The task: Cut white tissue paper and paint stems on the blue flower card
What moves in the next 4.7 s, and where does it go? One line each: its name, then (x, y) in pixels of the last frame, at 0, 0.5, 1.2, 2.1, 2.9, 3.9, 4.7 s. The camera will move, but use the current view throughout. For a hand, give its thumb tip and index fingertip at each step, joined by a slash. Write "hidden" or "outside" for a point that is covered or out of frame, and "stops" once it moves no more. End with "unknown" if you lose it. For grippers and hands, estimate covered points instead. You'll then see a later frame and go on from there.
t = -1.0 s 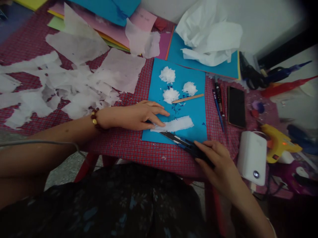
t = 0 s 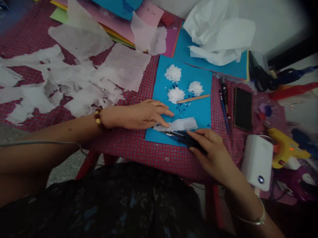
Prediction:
blue and black utility knife: (187, 139) (186, 143) (174, 151) (194, 120) (203, 120) (204, 130) (204, 130)
white tissue strip: (176, 125) (176, 125) (176, 125) (169, 145) (173, 101) (198, 158) (167, 146)
left hand: (166, 121)/(180, 129) (170, 123)/(180, 130) (168, 124)/(179, 126) (210, 152)/(194, 142) (226, 100)/(197, 109) (217, 158)/(208, 124) (188, 165)/(185, 150)
right hand: (203, 144)/(195, 132) (202, 149)/(195, 135) (199, 177)/(195, 161) (223, 149)/(225, 136) (230, 141)/(240, 129) (223, 162)/(209, 140) (185, 154)/(173, 148)

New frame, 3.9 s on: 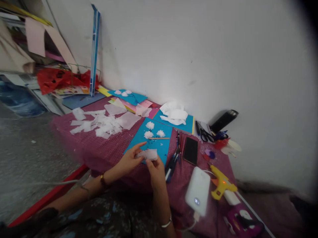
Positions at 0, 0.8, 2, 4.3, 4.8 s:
blue and black utility knife: (172, 165) (172, 165) (175, 153) hidden hidden
white tissue strip: (148, 155) (134, 139) (131, 134) (125, 146) (113, 141)
black-handled scissors: (205, 134) (205, 134) (205, 134) (207, 131) (181, 125)
left hand: (156, 156)/(158, 142) (140, 150)/(143, 148) (139, 142)/(136, 140) (138, 140)/(138, 143) unknown
right hand: (158, 157)/(157, 150) (139, 143)/(136, 140) (178, 163)/(188, 154) (210, 129)/(210, 128) (182, 128)/(189, 119)

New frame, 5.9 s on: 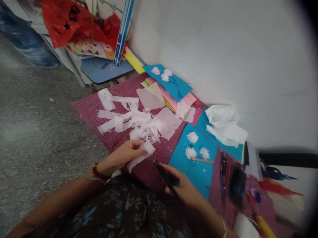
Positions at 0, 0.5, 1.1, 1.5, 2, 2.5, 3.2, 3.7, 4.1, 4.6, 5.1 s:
white tissue strip: (142, 154) (138, 155) (148, 157) (149, 157) (143, 147) (149, 159) (147, 157) (148, 160) (143, 157) (138, 104) hidden
black-handled scissors: (166, 178) (173, 173) (170, 180) (170, 176) (170, 183) (165, 184) (169, 188) (163, 191) (164, 187) (188, 185) (212, 204)
left hand: (158, 153)/(154, 152) (153, 155)/(150, 156) (159, 159)/(156, 160) (161, 160)/(157, 160) (155, 151)/(151, 152) (162, 161)/(157, 162) (157, 158)/(153, 158) (161, 160)/(155, 161) (157, 156)/(152, 158) (155, 105)/(151, 108) (152, 82)/(148, 77)
right hand: (173, 191)/(168, 165) (183, 188)/(175, 163) (183, 201)/(171, 172) (181, 194)/(172, 172) (188, 212)/(175, 175) (187, 205)/(171, 177) (195, 210)/(176, 179) (185, 210)/(170, 180) (184, 202)/(170, 178) (197, 198)/(194, 178) (220, 218)/(222, 203)

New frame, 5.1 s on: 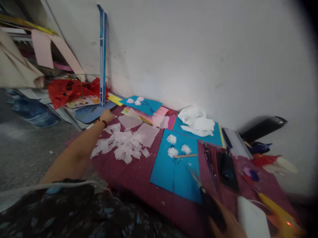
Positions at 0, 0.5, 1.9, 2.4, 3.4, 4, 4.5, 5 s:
small white tissue square: hidden hidden (131, 169) (131, 169) (132, 162) (136, 168) stops
left hand: (129, 111)/(126, 109) (150, 151)/(148, 153) (145, 156)/(144, 154) (134, 145)/(135, 147) (137, 158)/(136, 154) (124, 140)/(124, 143) (153, 149)/(152, 151) (155, 147)/(152, 150)
right hand: (221, 213)/(222, 198) (220, 210)/(227, 200) (147, 156)/(148, 156) (152, 152)/(152, 152) (144, 163)/(145, 165) (154, 165)/(151, 165) (166, 152)/(164, 152) (161, 149)/(159, 154)

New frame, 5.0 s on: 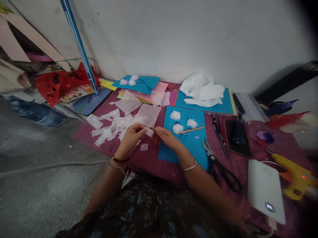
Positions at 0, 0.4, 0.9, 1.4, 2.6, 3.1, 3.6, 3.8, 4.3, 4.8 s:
white tissue strip: hidden hidden hidden hidden hidden hidden hidden (104, 115) (133, 137) (146, 151)
small white tissue square: (150, 132) (150, 134) (146, 141) (146, 141) (146, 141) (146, 141) (146, 141) (146, 141) hidden hidden
left hand: (157, 128)/(155, 132) (147, 128)/(147, 133) (134, 124)/(135, 122) (138, 138)/(143, 132) (135, 127)/(131, 116) (116, 111)/(114, 109) (116, 106)/(114, 106) (112, 106)/(109, 106) (141, 127)/(143, 128) unknown
right hand: (163, 128)/(162, 134) (162, 133)/(165, 136) (161, 138)/(158, 136) (162, 137)/(158, 135) (162, 138)/(160, 138) (164, 139)/(160, 137) (164, 138)/(160, 137) (164, 138)/(160, 137) (141, 139)/(144, 130) (151, 146)/(151, 145)

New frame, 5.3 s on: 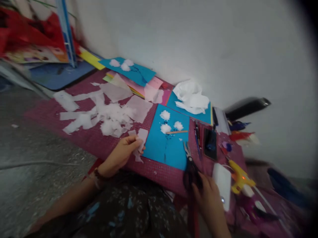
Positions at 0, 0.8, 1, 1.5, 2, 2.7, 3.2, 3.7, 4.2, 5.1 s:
black-handled scissors: (191, 169) (203, 172) (175, 174) (155, 159) (153, 149) (146, 153) (145, 149) (147, 149) (145, 151) (142, 145)
white tissue strip: (141, 143) (134, 140) (136, 139) (129, 139) (122, 143) (126, 133) (124, 134) (118, 134) (114, 135) (116, 138)
left hand: (154, 141)/(151, 144) (146, 136)/(144, 143) (148, 136)/(145, 143) (141, 136)/(139, 141) (137, 135)/(138, 138) (137, 133)/(139, 135) (137, 133)/(139, 135) (129, 131)/(127, 133) (122, 134)/(127, 134) (123, 138)/(134, 137)
right hand: (204, 180)/(207, 170) (208, 189)/(208, 164) (180, 179)/(174, 159) (159, 166)/(156, 148) (160, 154)/(158, 143) (162, 164)/(155, 154) (158, 153)/(153, 149) (162, 151)/(155, 154) (159, 153)/(152, 150) (155, 146)/(150, 152)

